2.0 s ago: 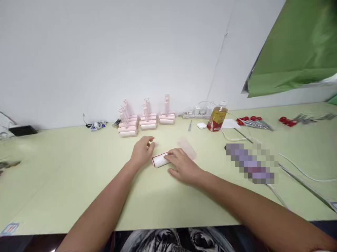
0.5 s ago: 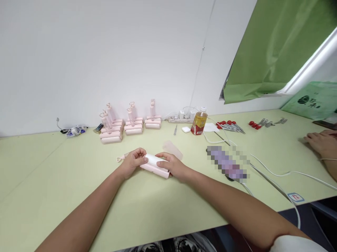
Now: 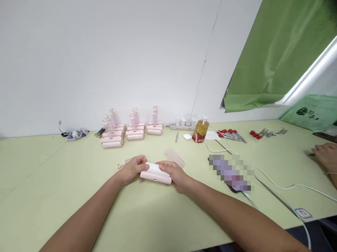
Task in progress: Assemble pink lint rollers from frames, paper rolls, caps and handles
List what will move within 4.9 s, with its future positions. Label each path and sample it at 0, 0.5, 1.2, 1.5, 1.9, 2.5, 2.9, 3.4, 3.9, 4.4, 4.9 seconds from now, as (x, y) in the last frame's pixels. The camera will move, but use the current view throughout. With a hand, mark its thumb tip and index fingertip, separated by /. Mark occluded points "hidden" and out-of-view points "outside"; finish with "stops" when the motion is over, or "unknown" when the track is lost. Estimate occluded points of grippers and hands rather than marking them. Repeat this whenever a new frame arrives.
white paper roll: (155, 169) (152, 171) (155, 165) (155, 161) (154, 161) (152, 165) (155, 165) (154, 164) (156, 162) (156, 159) (156, 159)
translucent roller cover: (174, 157) (174, 157) (174, 157) (174, 157) (174, 157) (174, 157) (174, 157) (174, 157) (174, 157) (175, 150) (176, 167)
left hand: (150, 166)/(145, 166) (147, 169)/(141, 168) (148, 160)/(143, 164) (146, 155)/(143, 158) (147, 157)/(147, 154) (146, 161)/(143, 157) (149, 161)/(142, 161) (148, 160)/(139, 164) (147, 159)/(145, 163) (148, 160)/(146, 164) (165, 167)/(177, 157)
right hand: (158, 166)/(154, 166) (154, 169)/(152, 170) (158, 175)/(156, 163) (158, 171)/(157, 158) (161, 167)/(156, 159) (159, 171)/(156, 162) (165, 170)/(159, 160) (167, 168)/(160, 160) (169, 163)/(164, 155) (179, 152)/(175, 146) (174, 154)/(169, 154)

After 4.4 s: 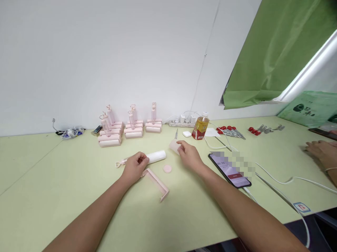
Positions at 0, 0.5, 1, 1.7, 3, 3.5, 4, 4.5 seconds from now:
translucent roller cover: (176, 148) (179, 165) (158, 144) (155, 146) stops
translucent pink handle tube: hidden (134, 157) (134, 157) (134, 157) (136, 156) (135, 149) (138, 146) (163, 167)
pink handle cap with loop: (121, 164) (121, 164) (121, 164) (121, 164) hidden hidden hidden (147, 171)
left hand: (148, 158)/(146, 162) (166, 165)/(178, 154) (154, 150)/(152, 141) (153, 176)/(154, 176) (132, 161)/(131, 152) (129, 157)/(128, 160) (134, 151)/(131, 156) (155, 172)/(156, 167)
right hand: (179, 150)/(175, 143) (174, 152)/(169, 152) (168, 162)/(169, 159) (169, 169)/(169, 171) (165, 181)/(163, 172) (167, 165)/(165, 164) (171, 158)/(169, 160) (165, 167)/(162, 165)

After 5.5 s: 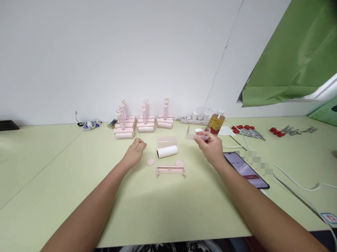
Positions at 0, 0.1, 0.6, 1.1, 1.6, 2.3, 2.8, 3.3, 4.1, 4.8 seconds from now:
white paper roll: (167, 152) (167, 152) (167, 152) (167, 152) (167, 152) (168, 151) (148, 139) (153, 140) stops
translucent pink handle tube: (196, 137) (193, 142) (183, 138) stops
pink handle cap with loop: (142, 143) (144, 148) (145, 148) (171, 161) (189, 148) hidden hidden hidden (187, 151) (187, 151)
left hand: (143, 143)/(144, 146) (147, 149)/(146, 149) (151, 148)/(150, 148) (168, 164)/(170, 160) (153, 149)/(151, 149) (161, 157)/(160, 150) (147, 137)/(140, 129) (154, 140)/(144, 131) (156, 161)/(152, 162) (163, 170)/(165, 172)
right hand: (196, 138)/(197, 136) (190, 139)/(191, 139) (178, 139)/(182, 142) (168, 167)/(169, 163) (186, 148)/(187, 152) (182, 149)/(183, 148) (180, 160)/(178, 164) (180, 161)/(174, 161) (176, 173)/(173, 167) (178, 164)/(174, 164)

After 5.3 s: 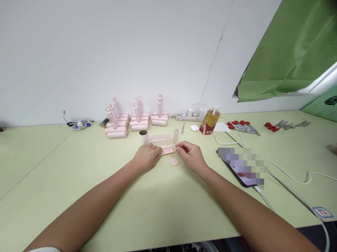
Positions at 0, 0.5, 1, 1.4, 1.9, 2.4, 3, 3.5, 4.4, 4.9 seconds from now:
pink roller frame with handle: (160, 118) (160, 117) (160, 116) (163, 104) (159, 159) (155, 165) (131, 153) (144, 163) (165, 176) (163, 178)
translucent roller cover: (159, 123) (159, 122) (159, 122) (167, 110) (170, 165) (165, 170) (165, 175) hidden hidden hidden
white paper roll: hidden hidden hidden (168, 110) (170, 165) (164, 170) (140, 152) (154, 165) (164, 164) (163, 165)
left hand: (160, 153)/(158, 155) (162, 115)/(163, 112) (159, 104)/(161, 100) (147, 86)/(146, 82) (149, 161)/(151, 155) (156, 168)/(155, 164) (133, 148)/(131, 151) (146, 158)/(148, 159) (154, 166)/(147, 163) (153, 166)/(143, 165)
right hand: (177, 147)/(175, 149) (164, 165)/(160, 166) (165, 165)/(161, 166) (170, 152)/(168, 146) (166, 167)/(163, 152) (163, 170)/(159, 155) (165, 185)/(161, 166) (163, 170)/(160, 150) (168, 160)/(169, 162) (168, 158)/(167, 163)

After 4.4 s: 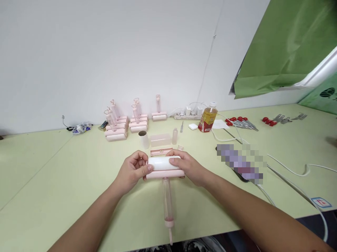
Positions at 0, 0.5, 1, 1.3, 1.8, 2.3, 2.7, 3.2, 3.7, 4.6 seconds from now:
pink roller frame with handle: (165, 175) (163, 177) (162, 176) (159, 174) (158, 169) (169, 185) (174, 193) (172, 182) (167, 168) (172, 195)
translucent roller cover: hidden hidden hidden hidden (163, 171) (163, 171) (163, 171) (163, 171) (164, 160) (167, 160)
white paper roll: (164, 163) (163, 165) (163, 161) (158, 157) (155, 154) (143, 150) (149, 155) (153, 151) (148, 147) (148, 147)
round pink end cap: hidden hidden hidden (175, 157) (172, 152) (157, 152) (166, 159) (169, 147) (164, 141) (163, 142)
round pink end cap: hidden hidden hidden hidden (139, 155) (128, 149) (133, 151) (137, 155) (133, 153) (132, 153)
left hand: (154, 165)/(147, 163) (153, 166)/(143, 165) (152, 162)/(150, 156) (150, 158)/(151, 153) (145, 155)/(148, 153) (131, 148)/(136, 144) (138, 153)/(136, 148) (146, 159)/(136, 152) (141, 154)/(132, 151) (140, 153)/(131, 150)
right hand: (167, 159)/(168, 161) (168, 157)/(167, 162) (167, 161)/(165, 156) (165, 163)/(166, 153) (170, 157)/(170, 148) (168, 165)/(165, 165) (168, 168)/(163, 169) (172, 159)/(168, 158) (177, 155)/(170, 152) (169, 175)/(159, 181)

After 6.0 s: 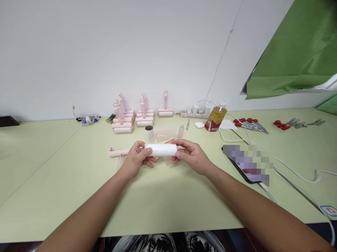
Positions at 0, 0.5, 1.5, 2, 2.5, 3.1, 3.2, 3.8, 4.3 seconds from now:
white paper roll: (161, 150) (161, 151) (161, 153) (165, 164) (166, 166) (173, 146) (184, 135) (206, 120) (191, 132)
round pink end cap: (177, 150) (176, 153) (179, 154) hidden hidden (185, 177) stops
round pink end cap: (145, 149) (146, 149) (145, 151) (151, 162) (153, 165) (149, 163) hidden hidden hidden
left hand: (153, 148)/(145, 147) (152, 147)/(145, 147) (155, 150)/(145, 150) (158, 157)/(151, 167) (158, 167)/(154, 170) (156, 165)/(155, 161) (156, 165)/(155, 162) (156, 161)/(156, 159) (155, 155)/(154, 156)
right hand: (175, 153)/(171, 145) (176, 156)/(170, 148) (177, 158)/(169, 149) (179, 168)/(170, 167) (178, 167)/(169, 168) (183, 148)/(174, 141) (192, 136)/(184, 130) (205, 125)/(209, 115) (188, 134)/(193, 124)

